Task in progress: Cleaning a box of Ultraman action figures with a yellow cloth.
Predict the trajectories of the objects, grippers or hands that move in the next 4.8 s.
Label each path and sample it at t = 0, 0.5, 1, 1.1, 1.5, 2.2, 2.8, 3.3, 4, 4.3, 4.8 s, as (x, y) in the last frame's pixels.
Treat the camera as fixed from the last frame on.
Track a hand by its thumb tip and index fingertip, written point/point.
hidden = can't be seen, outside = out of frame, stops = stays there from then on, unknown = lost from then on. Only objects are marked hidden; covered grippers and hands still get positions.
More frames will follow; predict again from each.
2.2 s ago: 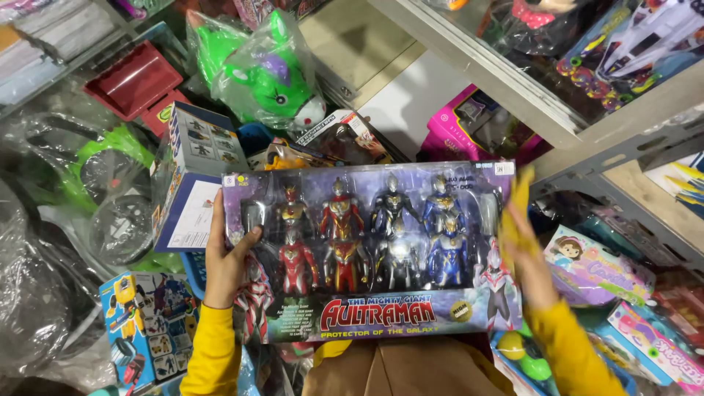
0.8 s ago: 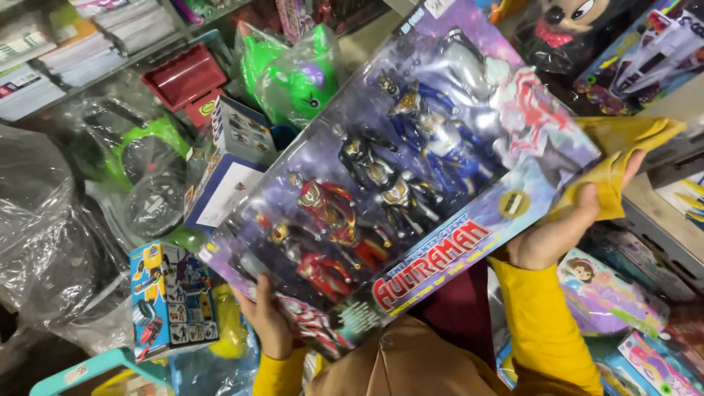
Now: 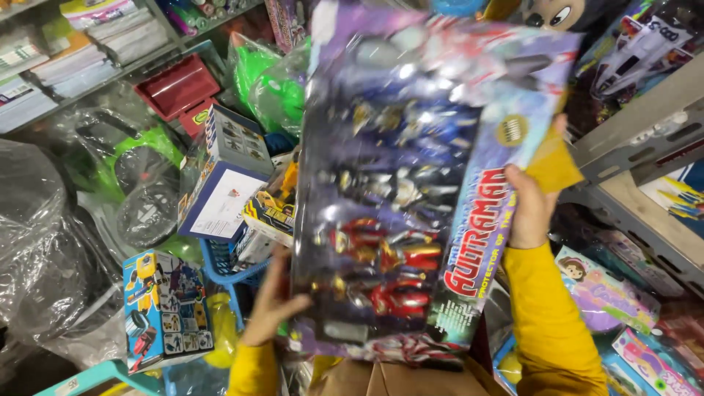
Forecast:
Ultraman action figure box: (412, 192) (407, 210) (396, 203) (397, 207) (403, 210) (402, 215) (409, 214) (401, 212) stops
yellow cloth: (556, 163) (525, 101) (502, 62) (501, 94) (508, 67) (497, 200) (507, 221) (498, 255) (508, 102) (513, 89) (506, 109)
left hand: (304, 296)/(273, 237) (345, 272)/(322, 229) (341, 277)/(314, 232) (340, 276)/(314, 232) (345, 277)/(320, 230) (341, 273)/(318, 228) (343, 273)/(323, 228) (342, 270)/(319, 227) (343, 273)/(317, 227) stops
right hand: (518, 166)/(568, 118) (484, 126)/(521, 77) (481, 95)/(494, 48) (492, 125)/(485, 91) (498, 91)/(527, 32) (483, 233)/(506, 181) (490, 248)/(518, 196) (481, 276)/(508, 230) (492, 131)/(511, 74) (495, 123)/(514, 62) (490, 140)/(506, 87)

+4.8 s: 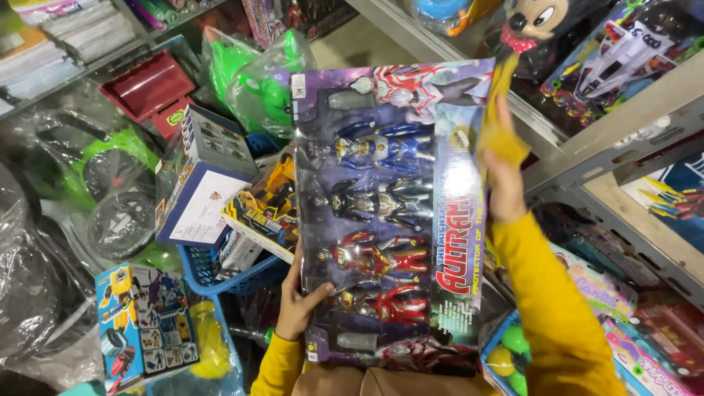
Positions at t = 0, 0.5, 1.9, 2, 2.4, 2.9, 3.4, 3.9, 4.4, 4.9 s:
Ultraman action figure box: (391, 220) (397, 222) (402, 228) (400, 232) (397, 224) (396, 226) (399, 219) (399, 217) (399, 216) (393, 211)
yellow cloth: (500, 119) (500, 168) (510, 187) (505, 202) (505, 162) (512, 109) (512, 141) (509, 202) (515, 162) (504, 149)
right hand: (485, 152)/(501, 97) (489, 192)/(504, 138) (498, 212)/(508, 158) (491, 230)/(507, 177) (493, 194)/(502, 142) (497, 137)/(512, 93) (495, 172)/(511, 132) (493, 230)/(510, 174) (494, 192)/(508, 148) (484, 177)/(510, 123)

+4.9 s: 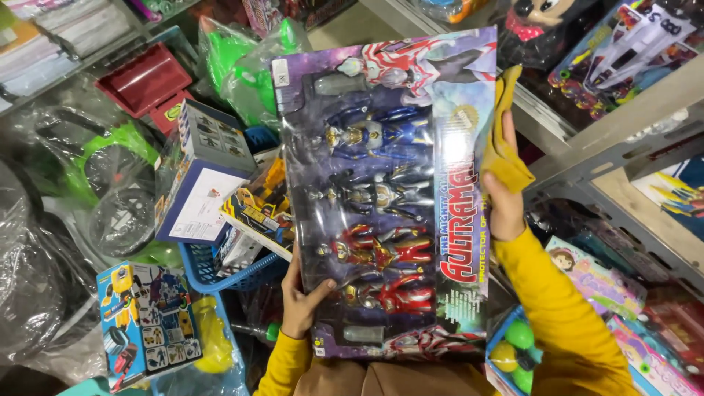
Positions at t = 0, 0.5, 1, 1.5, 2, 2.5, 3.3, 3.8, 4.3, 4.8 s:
Ultraman action figure box: (391, 207) (393, 211) (390, 207) (391, 209) (363, 168) (369, 141) (370, 205) (358, 205) (361, 207) (356, 205)
yellow cloth: (504, 141) (516, 77) (504, 154) (505, 172) (507, 251) (563, 236) (560, 129) (556, 188) (549, 176) (554, 174)
left hand: (332, 285)/(302, 240) (334, 289)/(303, 242) (334, 281)/(305, 238) (335, 285)/(305, 241) (319, 280)/(272, 238) (344, 279)/(291, 236) (235, 249)/(218, 220) (240, 259)/(221, 240) (249, 260)/(224, 236) (250, 259)/(225, 235)
right hand: (484, 170)/(511, 113) (490, 110)/(519, 51) (481, 183)/(502, 122) (480, 211)/(504, 153) (486, 289)/(501, 248) (524, 268)/(534, 235) (559, 186)/(584, 140) (527, 235)/(527, 229) (522, 218)/(552, 182) (535, 236)/(524, 229)

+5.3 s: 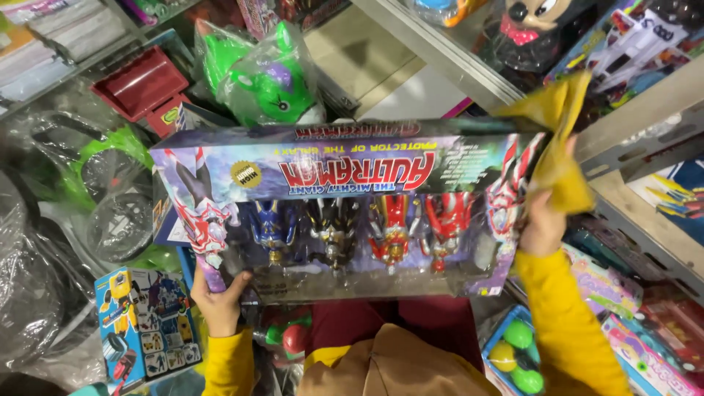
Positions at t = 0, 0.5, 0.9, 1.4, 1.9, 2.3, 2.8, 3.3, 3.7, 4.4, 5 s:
yellow cloth: (561, 137) (572, 147) (546, 210) (536, 232) (519, 268) (515, 241) (517, 216) (550, 138) (538, 209) (561, 162) (531, 205)
right hand: (544, 201)/(536, 212) (544, 206)/(552, 183) (527, 235)/(546, 202) (522, 258)/(524, 237) (502, 284)/(531, 247) (499, 272)/(521, 233) (499, 248)/(524, 207) (534, 182)/(547, 150) (526, 238)/(543, 204) (538, 220)/(527, 218) (517, 260)/(515, 253)

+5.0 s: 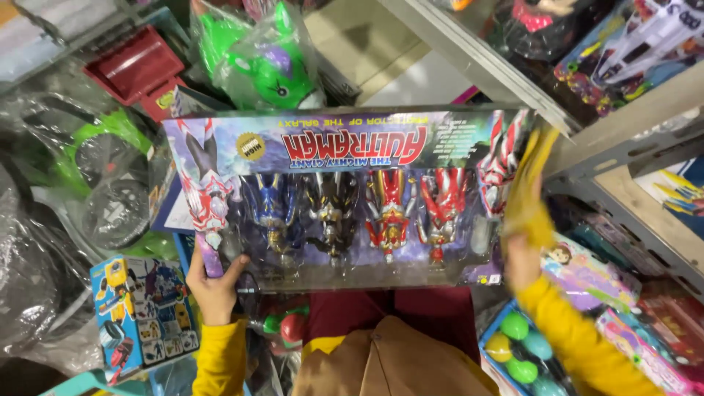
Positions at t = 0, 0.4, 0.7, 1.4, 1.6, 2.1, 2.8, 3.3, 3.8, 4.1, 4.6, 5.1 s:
Ultraman action figure box: (354, 200) (351, 195) (353, 200) (354, 192) (342, 159) (351, 132) (350, 172) (316, 161) (326, 175) (361, 195) (344, 170) (327, 149)
yellow cloth: (529, 192) (559, 128) (524, 242) (540, 225) (557, 171) (543, 145) (505, 91) (433, 142) (425, 124) (481, 18) (464, 89) (464, 190)
left hand: (245, 256)/(215, 229) (245, 258)/(216, 233) (244, 257)/(216, 232) (242, 268)/(213, 247) (237, 283)/(203, 264) (286, 297)/(239, 284) (218, 305)/(211, 242) (260, 325)/(249, 263) (274, 342)/(258, 272) (284, 350)/(269, 276) (276, 339)/(260, 266) (266, 321)/(247, 252)
right hand: (514, 248)/(512, 240) (537, 188)/(528, 188) (511, 249)/(501, 250) (532, 254)/(523, 253) (545, 200)/(526, 163) (464, 155)/(494, 116) (456, 118)/(469, 87) (421, 160)/(422, 130) (420, 155)/(421, 117) (472, 60)/(462, 33) (456, 123)/(435, 100) (456, 219)/(435, 200)

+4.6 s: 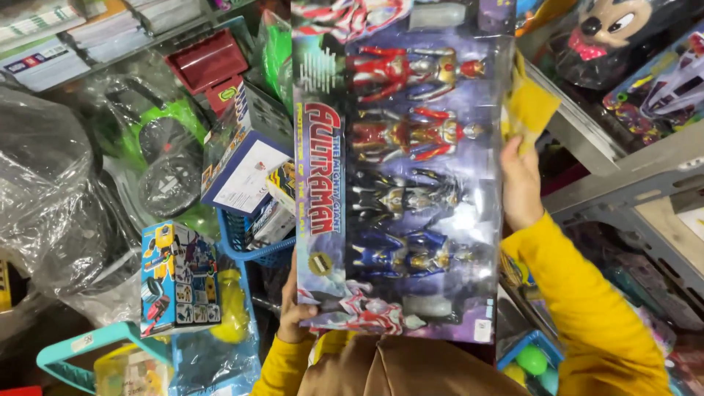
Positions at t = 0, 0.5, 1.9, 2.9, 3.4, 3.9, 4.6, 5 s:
Ultraman action figure box: (399, 165) (385, 145) (419, 161) (402, 162) (394, 150) (395, 160) (469, 199) (473, 201)
yellow cloth: (529, 105) (511, 204) (539, 232) (550, 174) (513, 283) (515, 238) (666, 148) (680, 136)
left hand: (308, 311)/(301, 244) (303, 292)/(293, 228) (315, 316)/(309, 246) (307, 316)/(302, 250) (306, 306)/(298, 239) (301, 311)/(296, 244) (319, 333)/(320, 265) (322, 331)/(327, 264)
right hand: (516, 135)/(497, 112) (499, 230)/(478, 212) (526, 260)/(507, 260) (531, 208)/(523, 211) (501, 306)/(483, 286) (510, 256)/(488, 251) (645, 181)/(607, 159) (637, 172)/(605, 189)

